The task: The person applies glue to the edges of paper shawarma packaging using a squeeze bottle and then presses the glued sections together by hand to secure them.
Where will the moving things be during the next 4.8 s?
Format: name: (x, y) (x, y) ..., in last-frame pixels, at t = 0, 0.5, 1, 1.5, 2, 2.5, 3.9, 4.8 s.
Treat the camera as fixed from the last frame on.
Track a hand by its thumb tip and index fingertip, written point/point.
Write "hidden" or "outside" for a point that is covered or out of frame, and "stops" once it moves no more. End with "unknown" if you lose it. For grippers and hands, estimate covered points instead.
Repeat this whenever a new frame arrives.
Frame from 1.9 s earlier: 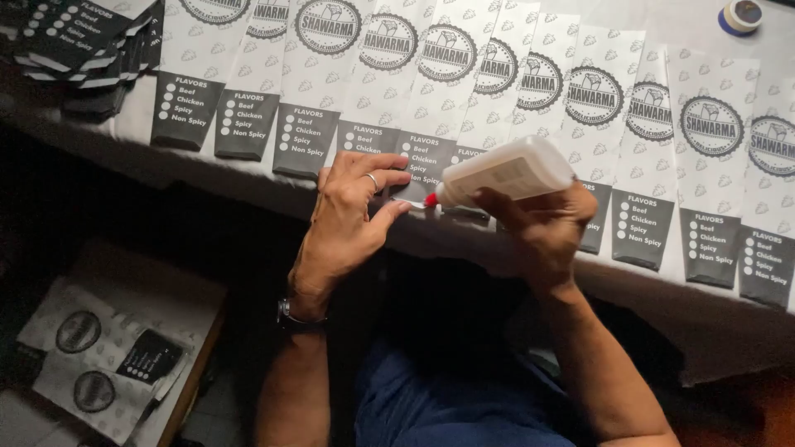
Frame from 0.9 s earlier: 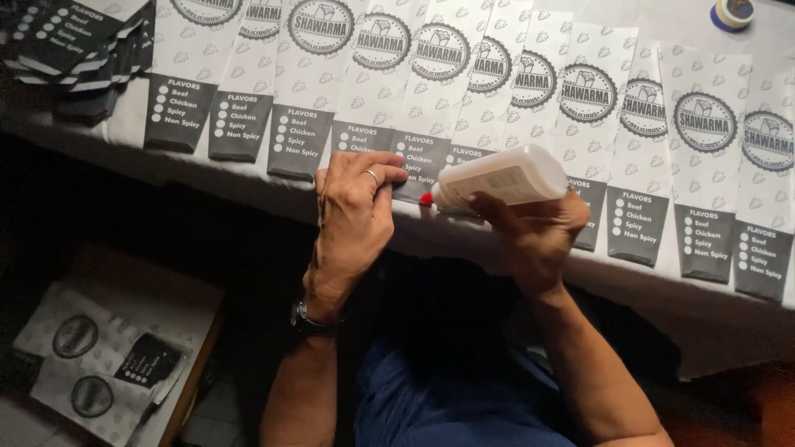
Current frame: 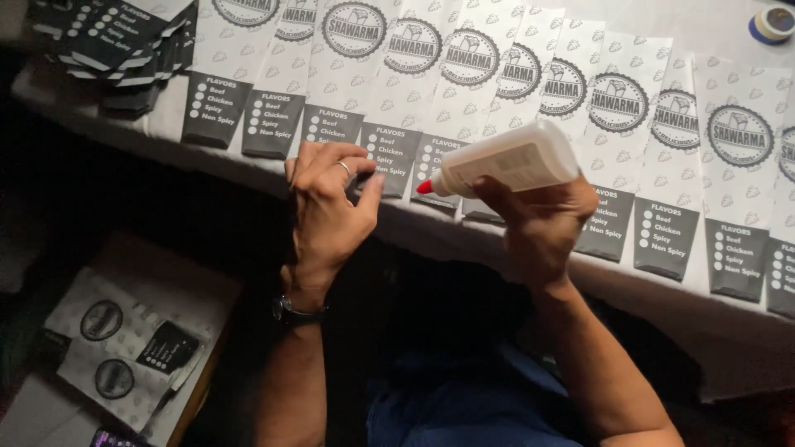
white glue bottle with red tip: (507, 161) (420, 152) (457, 160) (470, 165) (448, 158) (384, 142) (387, 141) (376, 101)
left hand: (383, 179)/(373, 172) (368, 203)/(371, 169) (371, 186)/(373, 174) (353, 183)/(374, 174) (344, 173)/(370, 167) (307, 182)/(314, 165) (293, 165)/(313, 164) (253, 133)/(250, 133)
right hand: (477, 185)/(503, 158) (399, 172)/(427, 149) (431, 183)/(461, 152) (443, 183)/(467, 179) (425, 179)/(444, 166) (360, 168)/(383, 141) (362, 162)/(386, 142) (350, 132)/(370, 91)

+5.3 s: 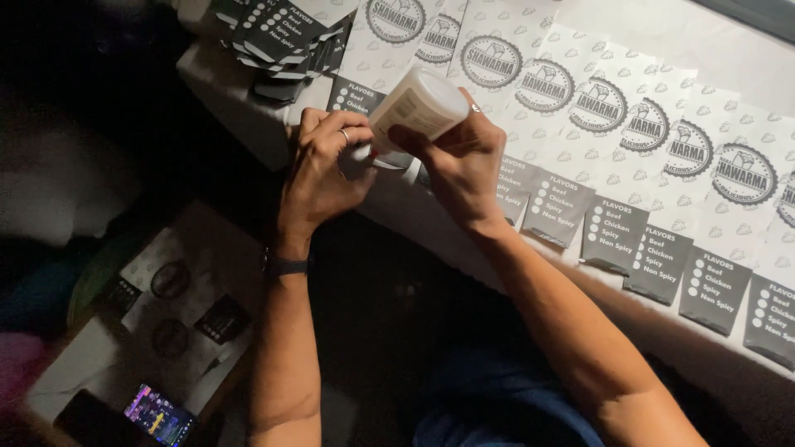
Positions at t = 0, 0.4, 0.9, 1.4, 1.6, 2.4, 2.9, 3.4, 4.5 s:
white glue bottle with red tip: (416, 109) (460, 122) (467, 125) (447, 124) (466, 130) (470, 107) (365, 91) (388, 98) (379, 99)
left hand: (371, 169)/(377, 148) (378, 172)/(379, 142) (383, 161)/(378, 141) (393, 152)/(382, 143) (374, 152)/(380, 143) (334, 123)/(344, 112) (324, 143)/(329, 125) (321, 158)/(328, 127) (309, 140)/(329, 130)
right hand: (389, 130)/(416, 92) (431, 143)/(459, 107) (438, 146)/(468, 109) (421, 146)/(445, 110) (443, 152)/(466, 114) (448, 129)/(467, 108) (344, 115)/(365, 82) (364, 123)/(380, 94) (357, 126)/(379, 78)

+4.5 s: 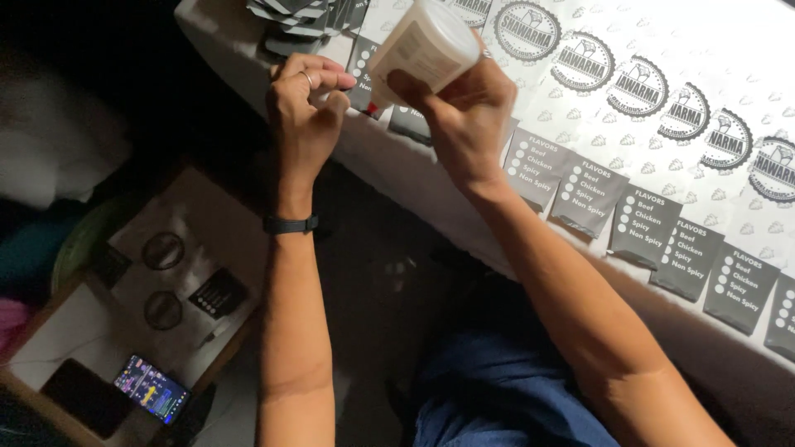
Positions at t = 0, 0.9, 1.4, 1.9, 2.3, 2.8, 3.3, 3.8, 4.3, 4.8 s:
white glue bottle with red tip: (421, 55) (395, 24) outside outside outside stops
left hand: (333, 100)/(355, 90) (337, 84)/(352, 91) (324, 126)/(317, 86) (551, 165)/(548, 135) outside (600, 353)/(597, 358) (604, 373)/(634, 361) outside outside outside
right hand: (398, 83)/(425, 28) (375, 50)/outside outside outside outside (591, 385)/(590, 388) outside outside outside outside

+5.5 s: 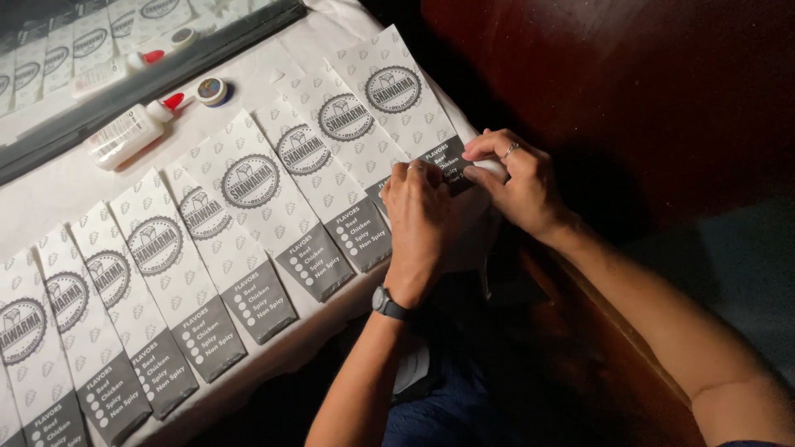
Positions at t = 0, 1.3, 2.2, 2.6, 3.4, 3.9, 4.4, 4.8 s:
left hand: (444, 194)/(438, 187) (416, 240)/(409, 230) (407, 231)/(395, 238) (397, 236)/(396, 229) (361, 281)/(353, 261) (362, 276)/(358, 264) (359, 276)/(356, 276) (360, 262)/(351, 272)
right hand: (460, 167)/(470, 157) (433, 226)/(425, 219) (427, 213)/(436, 205) (415, 212)/(417, 196) (374, 263)/(358, 263) (377, 267)/(366, 263) (382, 260)/(376, 259) (379, 248)/(390, 253)

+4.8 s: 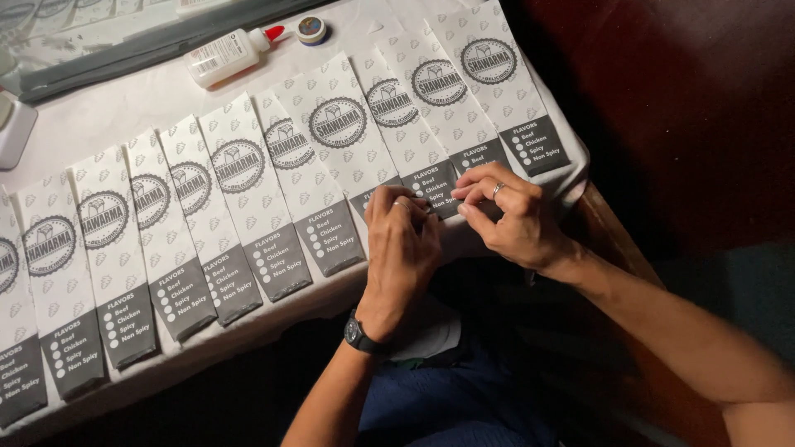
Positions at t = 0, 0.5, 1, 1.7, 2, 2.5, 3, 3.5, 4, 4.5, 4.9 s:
left hand: (432, 216)/(423, 223) (423, 221)/(423, 215) (399, 245)/(399, 236) (382, 245)/(377, 248) (381, 237)/(369, 241) (393, 237)/(374, 230) (329, 277)/(319, 257) (320, 278)/(318, 277) (323, 262)/(306, 259) (312, 261)/(308, 249) (269, 299)/(254, 284)
right hand: (456, 204)/(468, 211) (452, 199)/(452, 192) (439, 207)/(421, 205) (400, 235)/(405, 235) (401, 226)/(416, 226) (391, 224)/(389, 215) (348, 263)/(336, 248) (341, 266)/(341, 263) (327, 254)/(337, 241) (335, 250)/(328, 248) (293, 280)/(276, 271)

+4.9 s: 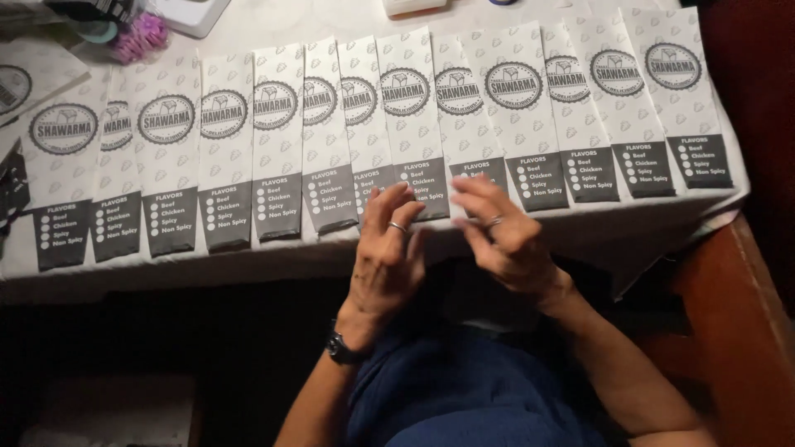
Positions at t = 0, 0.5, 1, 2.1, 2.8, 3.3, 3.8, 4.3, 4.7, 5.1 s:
left hand: (423, 225)/(420, 206) (414, 228)/(411, 225) (416, 216)/(404, 215) (360, 235)/(350, 210) (363, 234)/(364, 231) (368, 223)/(359, 228) (381, 216)/(354, 201) (323, 238)/(323, 228) (311, 240)/(303, 221) (308, 242)/(308, 241)
right hand: (454, 215)/(448, 200) (439, 225)/(442, 223) (438, 212)/(448, 210) (385, 231)/(376, 211) (386, 233)/(383, 223) (387, 220)/(402, 224) (389, 218)/(388, 207) (381, 220)/(364, 208) (339, 237)/(324, 227) (336, 236)/(336, 238)

